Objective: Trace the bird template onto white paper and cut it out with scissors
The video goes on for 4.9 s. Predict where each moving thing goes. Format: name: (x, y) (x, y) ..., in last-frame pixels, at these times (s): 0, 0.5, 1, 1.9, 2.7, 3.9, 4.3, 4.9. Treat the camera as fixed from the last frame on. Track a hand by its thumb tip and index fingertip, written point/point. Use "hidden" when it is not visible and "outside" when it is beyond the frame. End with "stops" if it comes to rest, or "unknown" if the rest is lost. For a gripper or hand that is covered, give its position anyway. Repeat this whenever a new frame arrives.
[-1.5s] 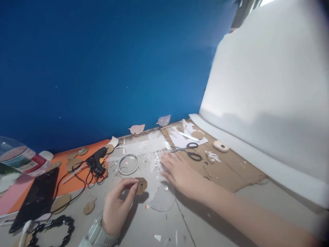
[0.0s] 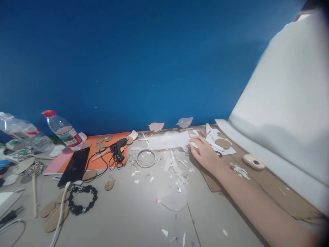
black-handled scissors: (217, 153) (217, 153) (214, 156) (210, 160) (199, 156) (221, 154) (204, 165) (187, 175)
right hand: (193, 145)/(188, 143) (196, 146)/(192, 144) (202, 143)/(198, 139) (223, 167)/(219, 164) (194, 167)/(193, 165) (234, 162)/(199, 172) unknown

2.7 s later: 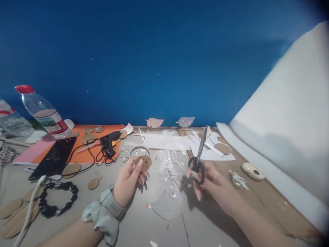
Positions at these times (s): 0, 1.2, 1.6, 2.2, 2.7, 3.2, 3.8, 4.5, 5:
small brown cardboard disc: (143, 163) (142, 162) (144, 162) (143, 164) (148, 168) (150, 172) (153, 180) (162, 186) (162, 190)
black-handled scissors: (198, 159) (227, 161) (202, 170) (182, 178) (167, 183) (166, 187) (167, 183) (174, 177) (177, 176)
left hand: (143, 160)/(143, 162) (142, 158)/(144, 163) (143, 160)/(143, 162) (144, 161)/(143, 163) (148, 167)/(148, 171) (150, 172)/(153, 172) (155, 180)/(157, 185) (163, 189)/(158, 193) (160, 185)/(153, 194)
right hand: (193, 172)/(191, 169) (248, 174)/(202, 180) unknown

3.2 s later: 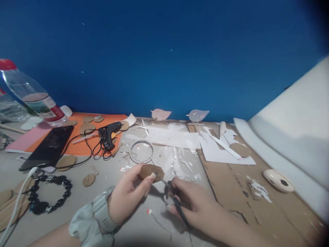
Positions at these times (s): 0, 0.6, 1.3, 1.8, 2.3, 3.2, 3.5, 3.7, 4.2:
small brown cardboard disc: (153, 173) (156, 183) (167, 191) (166, 196) (162, 199) (162, 194) (153, 176) (149, 171) (153, 173)
black-handled scissors: (172, 193) (173, 187) (183, 183) (186, 181) (182, 190) (180, 186) (210, 150) (204, 150) (206, 152)
left hand: (153, 174)/(157, 173) (158, 184)/(160, 189) (168, 196)/(161, 198) (164, 190)/(155, 199) (162, 189)/(156, 199) (159, 182)/(157, 195) (149, 173)/(148, 179) (145, 165)/(142, 173) (148, 169)/(145, 157)
right hand: (169, 206)/(179, 200) (172, 204)/(174, 204) (170, 201)/(176, 199) (172, 191)/(175, 191) (171, 198)/(175, 199) (178, 195)/(178, 197) (201, 159)/(204, 154) (208, 156)/(210, 151) (213, 161)/(212, 155)

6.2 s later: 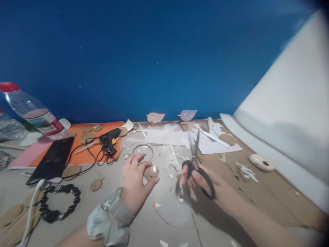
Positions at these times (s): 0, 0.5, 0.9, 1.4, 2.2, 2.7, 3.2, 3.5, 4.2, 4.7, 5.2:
small brown cardboard disc: (152, 174) (154, 174) (155, 175) (158, 181) (160, 180) (159, 178) (159, 177) (160, 177) (149, 169) stops
black-handled scissors: (195, 163) (186, 176) (199, 168) (194, 180) (181, 180) (179, 181) (179, 182) (178, 181) (196, 178) (209, 181) (225, 166)
small rectangular white paper piece: (129, 125) (129, 125) (129, 125) (129, 125) (129, 125) (129, 125) (129, 125) (129, 125) (129, 125) (133, 122) (175, 149)
left hand: (154, 175)/(151, 166) (156, 177)/(156, 165) (156, 172)/(155, 172) (161, 179)/(159, 181) (160, 175)/(160, 179) (158, 174)/(159, 177) (158, 174)/(160, 176) (159, 174)/(160, 176) (136, 143)/(127, 127) (136, 123)/(131, 119) (180, 162)/(177, 143)
right hand: (192, 168)/(185, 174) (186, 188)/(182, 190) (190, 180)/(187, 180) (184, 190)/(187, 190) (180, 195)/(193, 194) (179, 194)/(192, 195) (180, 194)/(192, 195) (180, 195)/(192, 196) (183, 179)/(189, 183) (186, 184)/(194, 186) (195, 168)/(189, 162)

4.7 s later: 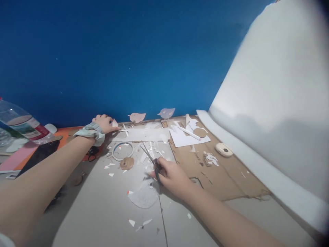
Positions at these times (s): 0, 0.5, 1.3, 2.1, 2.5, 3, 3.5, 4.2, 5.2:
black-handled scissors: (155, 163) (165, 150) (164, 150) (158, 150) (169, 146) (185, 143) (179, 145) (169, 147) (169, 147)
small rectangular white paper piece: (115, 123) (144, 143) (147, 158) (133, 145) (123, 138) (122, 137) (121, 137) (117, 137) (122, 138)
left hand: (118, 124)/(113, 121) (148, 154)/(148, 138) (134, 159)/(139, 163) (128, 152)/(129, 158) (121, 145)/(121, 144) (118, 145)/(121, 144) (117, 145)/(121, 144) (116, 146)/(118, 145) (119, 145)/(122, 145)
right hand: (155, 172)/(161, 173) (160, 158)/(158, 154) (159, 155)/(164, 157) (160, 159)/(160, 156) (177, 151)/(179, 146) (192, 145)/(195, 146) (171, 156)/(167, 153) (133, 162)/(133, 162) (144, 210)/(141, 200)

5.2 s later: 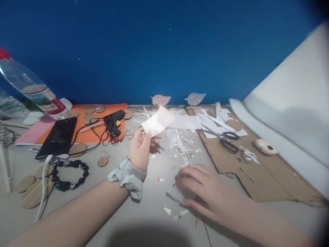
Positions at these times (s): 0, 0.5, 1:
right hand: (185, 202)/(179, 191) (193, 201)/(183, 203) (198, 205)/(187, 206)

